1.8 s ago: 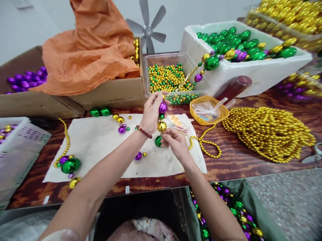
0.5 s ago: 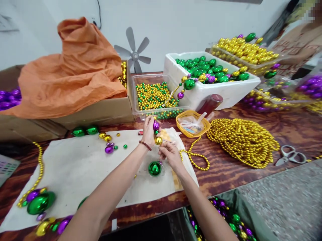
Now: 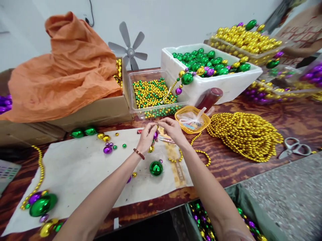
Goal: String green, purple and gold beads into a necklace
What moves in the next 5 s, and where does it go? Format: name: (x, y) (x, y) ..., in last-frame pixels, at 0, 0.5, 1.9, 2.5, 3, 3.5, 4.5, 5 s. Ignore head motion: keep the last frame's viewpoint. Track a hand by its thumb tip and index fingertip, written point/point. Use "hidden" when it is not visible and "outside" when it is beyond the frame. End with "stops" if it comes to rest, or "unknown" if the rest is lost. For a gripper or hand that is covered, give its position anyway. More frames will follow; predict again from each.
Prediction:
long beading needle: hidden (164, 114) (154, 117) (155, 93) (136, 99) (114, 93) (95, 74) (78, 99)
multicolored bead necklace strand: (156, 168) (157, 168) (159, 170) (137, 169) (136, 177) stops
large green bead: (90, 131) (90, 131) (90, 131) (90, 131) (90, 131) (90, 131) (90, 131) (83, 138)
cluster of purple, green and gold beads: (154, 139) (147, 148) (139, 153) (125, 161) (113, 177) (112, 175) stops
left hand: (158, 126)/(158, 126) (154, 134)/(156, 134) (149, 139)/(149, 139) (131, 149)/(132, 148) (115, 165)/(117, 165) (107, 171)/(111, 172) (95, 154)/(98, 157) (94, 135)/(98, 130)
right hand: (160, 123)/(160, 125) (162, 111)/(165, 114) (150, 126)/(152, 129) (151, 103)/(153, 114) (129, 107)/(136, 114) (106, 108)/(117, 111) (104, 108)/(104, 103) (81, 119)/(85, 119)

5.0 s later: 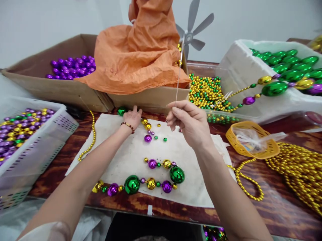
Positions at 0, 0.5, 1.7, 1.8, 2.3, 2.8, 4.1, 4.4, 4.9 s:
long beading needle: (178, 84) (121, 95) (124, 149) (124, 149) (125, 146) (127, 146) (138, 153) (132, 134) (125, 134)
large green bead: (129, 118) (123, 123) (106, 125) (106, 125) (106, 126) (112, 136) (138, 145) (134, 143) (128, 147)
small purple bead: (149, 133) (149, 133) (149, 133) (149, 133) (149, 133) (149, 133) hidden (122, 118) (117, 120)
left hand: (139, 118)/(142, 114) (128, 126)/(128, 118) (98, 117)/(107, 121) (99, 117)/(108, 122) (101, 119)/(110, 117) (107, 132)/(118, 125) (151, 127)/(154, 127) (123, 117)/(125, 116) (116, 118)/(118, 118)
right hand: (172, 107)/(169, 107) (129, 126)/(125, 123) (130, 161)/(130, 164) (131, 161)/(130, 163) (131, 157)/(129, 160) (127, 152)/(122, 148) (140, 157)/(138, 159) (139, 155)/(137, 157) (136, 158)/(135, 161)

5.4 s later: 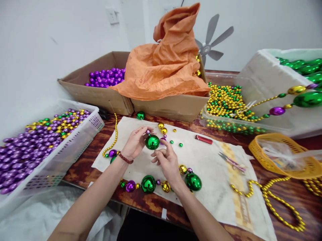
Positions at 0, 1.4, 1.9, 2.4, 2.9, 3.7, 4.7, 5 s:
long beading needle: (154, 151) (259, 88) (250, 85) (190, 119) (178, 132) (162, 141) (165, 131) (168, 156)
multicolored bead necklace strand: (193, 181) (194, 183) (198, 186) stops
large green bead: (152, 142) (160, 157) (159, 164) (159, 167) stops
medium gold bead: (164, 131) (164, 131) (164, 131) (164, 131) (163, 130) (152, 123) (167, 142) (167, 150)
small green bead: (172, 142) (172, 142) (172, 142) (172, 142) (172, 142) (172, 142) (172, 142) (167, 137)
small purple bead: (147, 133) hidden hidden (154, 159) stops
left hand: (150, 127)/(152, 129) (165, 145)/(165, 148) (156, 154)/(155, 155) (160, 132)/(160, 132) (166, 131)/(161, 127) (151, 121)/(153, 120) (163, 135)/(165, 134) (171, 142)/(173, 143)
right hand: (155, 151)/(157, 142) (237, 102)/(236, 108) (225, 108)/(220, 115) (182, 143)/(179, 139) (176, 152)/(173, 149) (168, 157)/(167, 159) (168, 154)/(165, 153) (170, 159)/(167, 159)

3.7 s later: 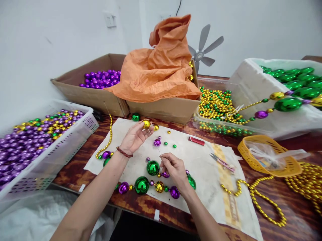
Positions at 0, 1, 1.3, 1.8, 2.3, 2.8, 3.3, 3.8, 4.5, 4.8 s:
long beading needle: (155, 143) (158, 132) (161, 157) (159, 136) (153, 139) (153, 142) (166, 131) (156, 135) (149, 141) (148, 138)
medium gold bead: (146, 125) (161, 144) (160, 151) (163, 148) (158, 150) (157, 152) (166, 146) (161, 149) (155, 154) (154, 151)
medium purple bead: (157, 143) (157, 143) (157, 143) (157, 143) (157, 143) (157, 143) (156, 141) (148, 133) (141, 125) (144, 128)
small green bead: (166, 143) (166, 143) (161, 138) (151, 126) (145, 127) (148, 132) (166, 137) (159, 141) (151, 146) (151, 143)
left hand: (145, 123)/(147, 122) (157, 137)/(159, 136) (166, 143)/(167, 144) (151, 126)/(153, 124) (145, 126)/(146, 124) (148, 131)/(149, 124) (160, 142)/(157, 141) (150, 134)/(150, 128) (140, 125)/(142, 120) (143, 130)/(144, 121)
right hand: (161, 158)/(160, 160) (161, 155)/(158, 154) (163, 160)/(160, 160) (165, 156)/(163, 156) (161, 158)/(159, 159) (161, 158)/(158, 160) (167, 156)/(165, 155) (163, 157)/(161, 158) (158, 161)/(156, 163) (157, 158)/(156, 161)

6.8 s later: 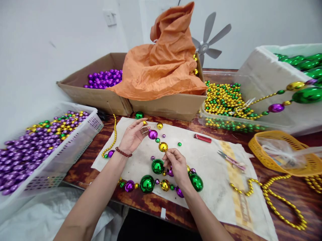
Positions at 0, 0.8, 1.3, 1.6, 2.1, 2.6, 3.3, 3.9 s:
long beading needle: (156, 139) (157, 117) (165, 126) (167, 127) (168, 128) (171, 122) (186, 101) (177, 109)
medium gold bead: (163, 147) (155, 138) (147, 146) (146, 148) (144, 154) (145, 154) (147, 156) (146, 159)
medium purple bead: (153, 135) (156, 124) (159, 136) (157, 139) (152, 146) (148, 150) (144, 151) (141, 152)
small green bead: (158, 141) (155, 131) hidden hidden hidden hidden hidden hidden
small gold bead: (145, 123) (157, 115) hidden hidden hidden hidden hidden hidden
left hand: (145, 123)/(146, 119) (159, 111)/(160, 112) (168, 128)/(168, 122) (166, 132)/(167, 131) (161, 140)/(161, 141) (159, 144)/(157, 148) (154, 146)/(156, 146) (142, 143)/(143, 144)
right hand: (166, 151)/(165, 157) (162, 144)/(163, 144) (166, 125)/(167, 126) (168, 125)/(169, 127) (162, 131)/(165, 133) (162, 127)/(163, 132) (179, 115)/(179, 121) (172, 125)/(169, 128)

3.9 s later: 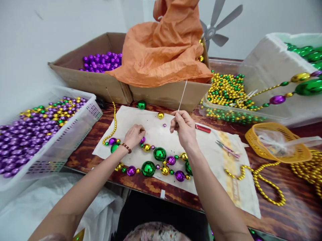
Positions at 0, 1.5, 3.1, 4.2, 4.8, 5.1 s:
long beading needle: (183, 96) (155, 115) (148, 125) (153, 110) (119, 95) (118, 122)
large green bead: (141, 105) (143, 101) (140, 111) (158, 124) (130, 110) (127, 128)
medium purple bead: (142, 140) (148, 134) (148, 134) (148, 134) (148, 134) hidden
small purple bead: (165, 125) (165, 125) (165, 125) hidden (118, 110) (110, 112)
left hand: (143, 132)/(144, 133) (146, 102)/(143, 95) (140, 109)/(138, 103) unknown
right hand: (176, 112)/(173, 116) (159, 130)/(158, 133) (152, 132)/(149, 134) (162, 132)/(160, 133) (137, 120)/(137, 120) (131, 137)/(132, 137)

